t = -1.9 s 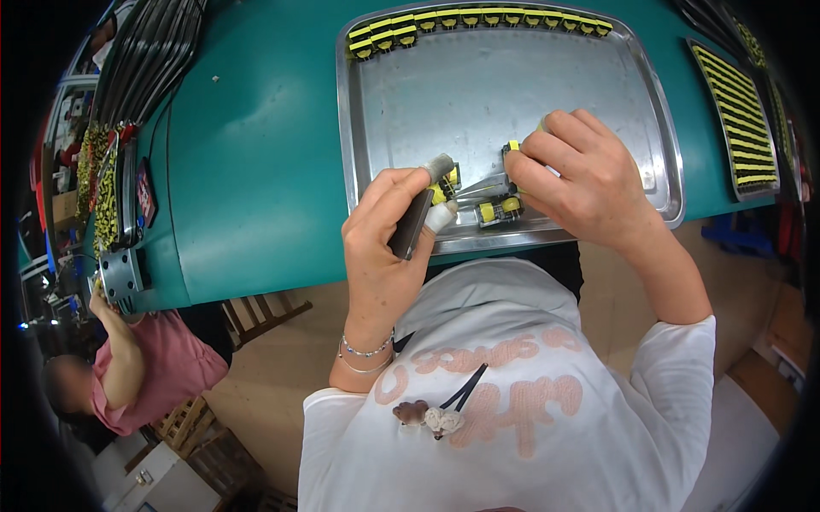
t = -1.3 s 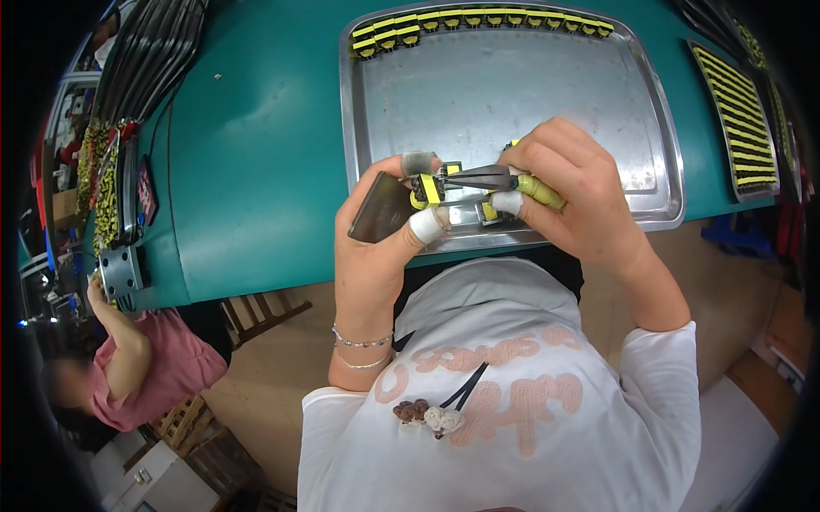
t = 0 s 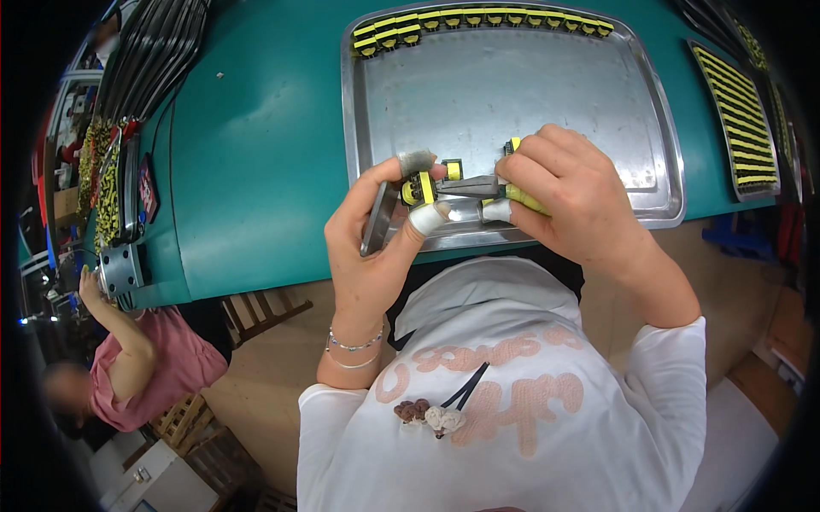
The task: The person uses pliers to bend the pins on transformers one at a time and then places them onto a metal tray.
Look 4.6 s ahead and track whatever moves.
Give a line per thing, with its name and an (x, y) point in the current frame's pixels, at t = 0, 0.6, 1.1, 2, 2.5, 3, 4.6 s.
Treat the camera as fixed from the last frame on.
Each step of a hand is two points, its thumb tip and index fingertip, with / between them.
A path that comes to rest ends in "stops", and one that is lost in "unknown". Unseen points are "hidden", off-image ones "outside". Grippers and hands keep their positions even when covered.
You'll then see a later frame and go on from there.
yellow and black transformer: (420, 189) (436, 202) (442, 224) (466, 307) (424, 252) (422, 243) (472, 266)
needle-nose pliers with yellow grip: (502, 188) (511, 195) (505, 214) (516, 290) (543, 245) (505, 239) (521, 243)
dark square metal plate: (378, 219) (403, 227) (416, 252) (447, 331) (394, 267) (379, 256) (405, 274)
left hand: (443, 207)/(420, 163) (438, 224)/(433, 176) (430, 244)/(442, 200) (455, 314)/(464, 282) (446, 272)/(429, 226) (415, 258)/(425, 213) (440, 252)/(458, 202)
right hand: (525, 197)/(515, 175) (527, 203)/(536, 186) (538, 213)/(535, 198) (549, 291)/(544, 269) (556, 253)/(552, 229) (526, 251)/(509, 222) (492, 286)/(473, 233)

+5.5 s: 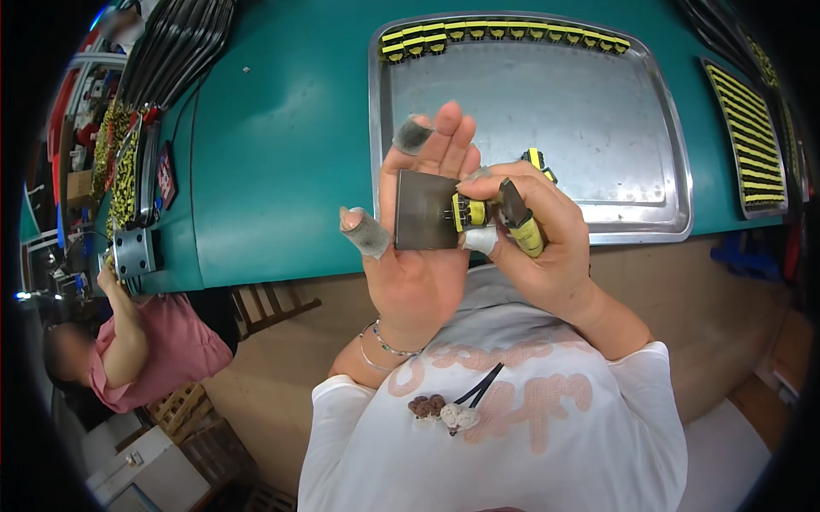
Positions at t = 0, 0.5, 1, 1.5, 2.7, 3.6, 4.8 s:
needle-nose pliers with yellow grip: (519, 218) (499, 237) (508, 217) (502, 227) (499, 226) (490, 227) (492, 236)
dark square metal plate: (427, 211) (436, 214) (454, 208) (448, 209) (428, 204) (437, 207) (443, 220)
left hand: (315, 217)/(420, 115) (357, 215)/(430, 123) (395, 221)/(456, 126) (381, 227)/(460, 141) (373, 189)/(431, 162) (363, 215)/(446, 150) (388, 226)/(447, 140)
right hand: (475, 233)/(471, 194) (500, 240)/(466, 201) (501, 228)/(481, 205) (504, 234)/(471, 202) (476, 234)/(471, 207) (489, 234)/(468, 200) (499, 236)/(472, 211)

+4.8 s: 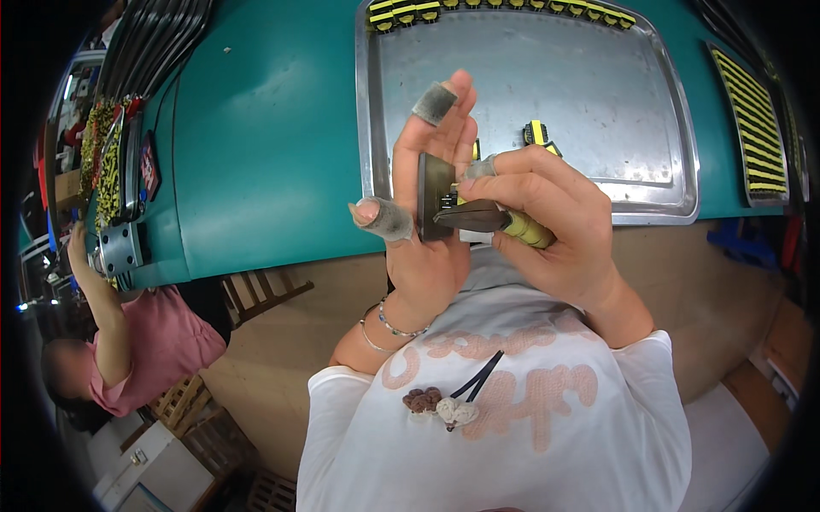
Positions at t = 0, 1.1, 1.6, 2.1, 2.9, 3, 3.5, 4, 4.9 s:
yellow and black transformer: (460, 201) hidden (478, 202) (491, 181) hidden hidden hidden (330, 292) (626, 116)
needle-nose pliers with yellow grip: (505, 220) (499, 212) (519, 205) (541, 172) (364, 224) (342, 233) (304, 247) (412, 316) (688, 130)
dark square metal plate: (434, 197) (447, 196) (470, 191) (492, 177) (231, 318) (199, 332) (179, 336) (205, 341) (700, 89)
left hand: (342, 211)/(438, 85) (355, 222)/(469, 121) (391, 224)/(491, 112) (558, 238)/(416, 49) (392, 310)/(94, 192) (367, 337)/(76, 207) (335, 350)/(74, 214) (169, 430)/(228, 109) unknown
right hand: (512, 220)/(477, 185) (502, 220)/(472, 188) (514, 217)/(489, 186) (504, 203)/(488, 169) (330, 310)/(318, 215) (312, 321)/(300, 222) (280, 315)/(260, 239) (416, 311)/(330, 275) (643, 169)/(636, 85)

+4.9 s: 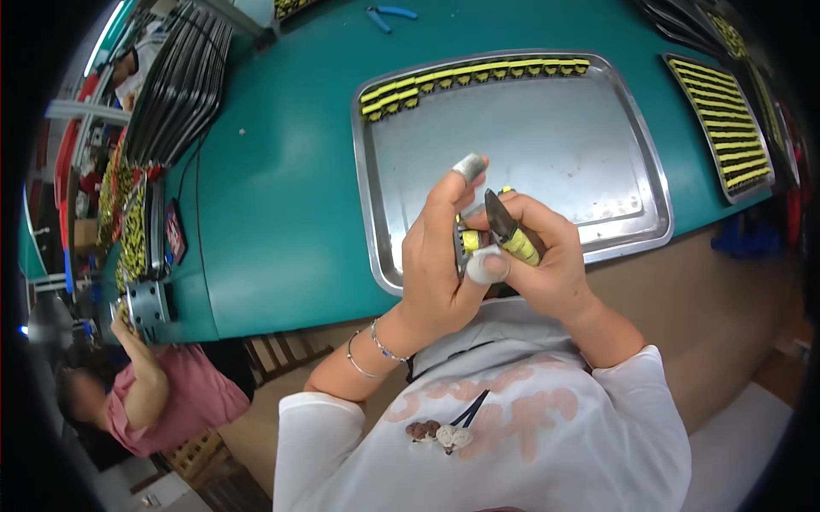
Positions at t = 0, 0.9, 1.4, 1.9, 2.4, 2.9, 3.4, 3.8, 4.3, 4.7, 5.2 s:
yellow and black transformer: (470, 241) hidden hidden (681, 218) (671, 300) (582, 345) (539, 351) (537, 360) (537, 361) (543, 367) (542, 370)
needle-nose pliers with yellow grip: (507, 234) (649, 153) (663, 178) (699, 205) (681, 272) (633, 331) (578, 335) (573, 343) (567, 348) (569, 352) (568, 355)
dark square metal plate: (459, 247) (659, 169) (665, 196) (662, 220) (649, 334) (552, 366) (511, 363) (514, 374) (515, 369) (524, 369) (525, 370)
left hand: (504, 268)/(460, 159) (678, 223)/(628, 121) (681, 227)/(660, 138) (678, 196)/(656, 138) (679, 320)/(675, 281) (586, 351)/(584, 318) (534, 353)/(544, 336) (545, 375)/(540, 344) (541, 369)/(541, 349) (545, 372)/(550, 359) (546, 374)/(548, 363)
right hand: (479, 259)/(477, 224) (655, 169)/(618, 152) (663, 192)/(631, 170) (701, 210)/(671, 197) (686, 283)/(652, 279) (631, 336)/(634, 321) (585, 330)/(584, 322) (588, 337)/(583, 329) (583, 341)/(579, 334) (589, 340)/(588, 338) (584, 343)/(584, 340)

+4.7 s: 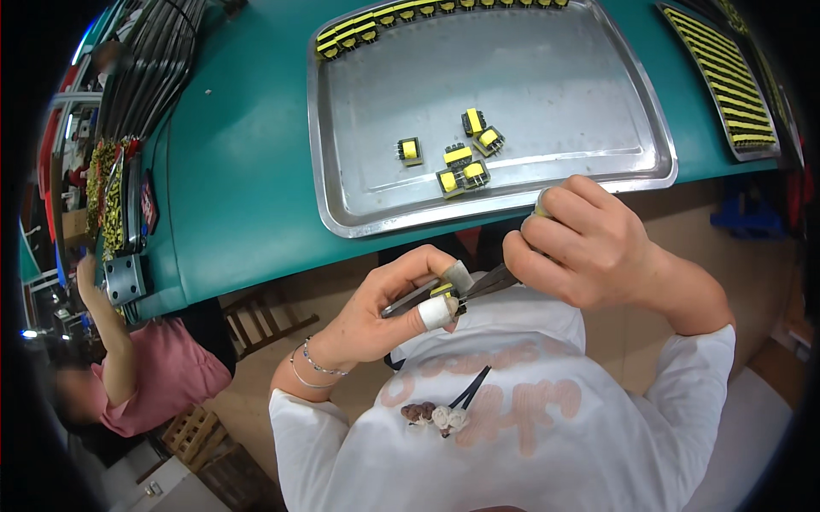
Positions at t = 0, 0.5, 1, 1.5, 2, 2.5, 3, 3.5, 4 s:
yellow and black transformer: (447, 297) (456, 307) (460, 284) (466, 271) (459, 279) (439, 265) (440, 263) (449, 257) (447, 259)
needle-nose pliers with yellow grip: (505, 275) (509, 284) (518, 258) (545, 263) (496, 262) (504, 270) (492, 271) (498, 260) (497, 259)
dark square metal plate: (409, 298) (422, 306) (426, 288) (426, 283) (422, 295) (413, 291) (411, 285) (420, 275) (419, 278)
left hand: (450, 307)/(463, 285) (460, 315)/(470, 298) (461, 292)/(471, 278) (453, 270)/(463, 245) (452, 283)/(444, 226) (452, 283)/(429, 242) (452, 278)/(426, 240) (460, 272)/(440, 240) (457, 275)/(439, 245)
right hand: (546, 256)/(536, 243) (540, 265)/(535, 255) (542, 253)/(533, 238) (523, 284)/(511, 258) (468, 293)/(447, 260) (493, 284)/(490, 254) (502, 280)/(482, 254) (510, 267)/(489, 240) (508, 265)/(486, 240)

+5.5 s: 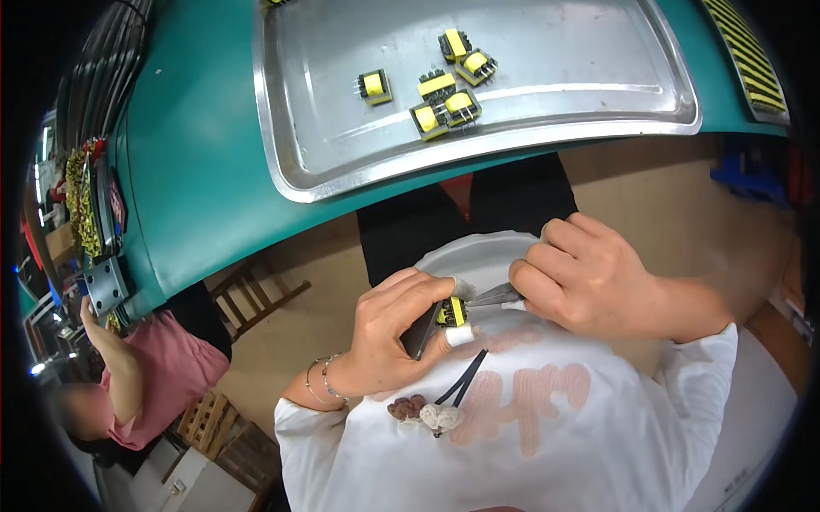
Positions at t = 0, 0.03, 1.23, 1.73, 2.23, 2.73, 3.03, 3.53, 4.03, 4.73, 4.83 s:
yellow and black transformer: (452, 312) (452, 311) (422, 332) (396, 315) (384, 326) (366, 299) (386, 302) (411, 306) (417, 301) (425, 303) (428, 302)
needle-nose pliers with yellow grip: (512, 293) (511, 292) (488, 308) (472, 302) (439, 301) (447, 285) (457, 288) (469, 286) (466, 287) (480, 286) (482, 285)
dark square metal plate: (420, 332) (420, 330) (392, 346) (366, 332) (333, 330) (324, 311) (337, 313) (372, 307) (382, 300) (396, 304) (399, 302)
left hand: (463, 330)/(458, 291) (462, 328)/(457, 291) (440, 347)/(424, 306) (416, 335)/(397, 294) (344, 330)/(383, 264) (337, 305)/(379, 258) (356, 289)/(393, 269) (400, 291)/(420, 277) (415, 294)/(430, 286) (434, 311)/(441, 293) (435, 310)/(444, 291)
right hand: (538, 286)/(546, 283) (538, 286)/(546, 282) (511, 310)/(497, 294) (478, 308)/(471, 285) (413, 334)/(394, 294) (429, 305)/(418, 272) (476, 293)/(444, 267) (501, 281)/(467, 266) (495, 281)/(470, 263) (507, 276)/(494, 263) (507, 271)/(494, 260)

